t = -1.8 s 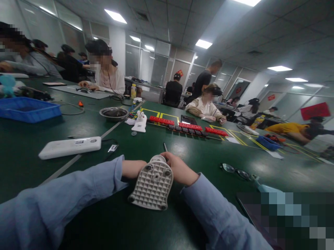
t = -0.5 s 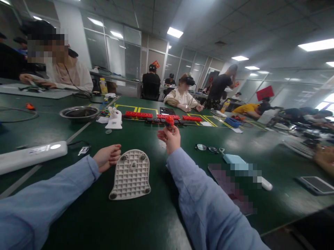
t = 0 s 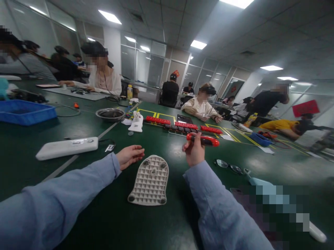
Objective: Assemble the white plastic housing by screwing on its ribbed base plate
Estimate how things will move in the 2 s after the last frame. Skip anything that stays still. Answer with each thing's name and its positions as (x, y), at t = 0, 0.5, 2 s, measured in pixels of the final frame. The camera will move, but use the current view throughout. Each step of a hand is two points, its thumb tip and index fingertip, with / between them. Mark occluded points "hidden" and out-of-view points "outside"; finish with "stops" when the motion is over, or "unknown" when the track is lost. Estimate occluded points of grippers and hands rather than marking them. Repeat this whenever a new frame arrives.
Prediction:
red and black screwdriver: (197, 139) (241, 149) (224, 142)
left hand: (144, 151)/(142, 147) (150, 151)/(153, 143) (144, 142)/(154, 138)
right hand: (201, 132)/(192, 134) (248, 137)/(231, 142) (227, 132)/(215, 137)

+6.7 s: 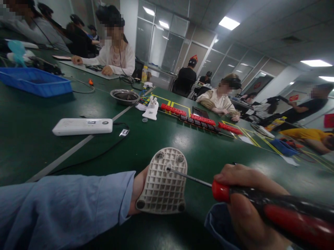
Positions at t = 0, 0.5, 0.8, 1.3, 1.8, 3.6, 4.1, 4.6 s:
white plastic housing with ribbed base: hidden (163, 181) (164, 181) (168, 201) (165, 202) (173, 132) (173, 134) (178, 140)
red and black screwdriver: hidden (248, 184) (201, 167) (179, 159) (185, 154) stops
small white hinge bracket: hidden hidden hidden (175, 169) (173, 179) (206, 154) stops

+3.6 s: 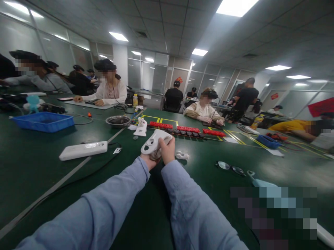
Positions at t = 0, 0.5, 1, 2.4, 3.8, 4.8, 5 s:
white plastic housing with ribbed base: (156, 143) (155, 144) (160, 149) (157, 173) (146, 194) (153, 187) (153, 188)
small white hinge bracket: (182, 156) (182, 156) (182, 156) (182, 156) (185, 153) (156, 163) (156, 162)
left hand: (151, 145)/(156, 143) (150, 149)/(156, 147) (155, 146)/(159, 151) (143, 147)/(141, 149) (136, 195)/(144, 174) (146, 181)/(152, 169) (146, 181)/(152, 170)
right hand: (160, 139)/(166, 136) (160, 137)/(167, 131) (168, 140)/(166, 142) (161, 151)/(160, 150) (184, 155)/(186, 153) (150, 166)/(149, 159) (158, 147)/(147, 161)

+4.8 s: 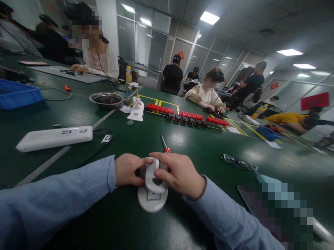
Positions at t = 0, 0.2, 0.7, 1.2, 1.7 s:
left hand: (145, 181)/(151, 164) (145, 180)/(151, 165) (145, 180)/(148, 169) (135, 140)/(139, 143) (141, 133)/(161, 140)
right hand: (153, 172)/(150, 157) (166, 146)/(148, 162) (152, 145)/(151, 168) (187, 128)/(175, 141) (147, 184)/(138, 170)

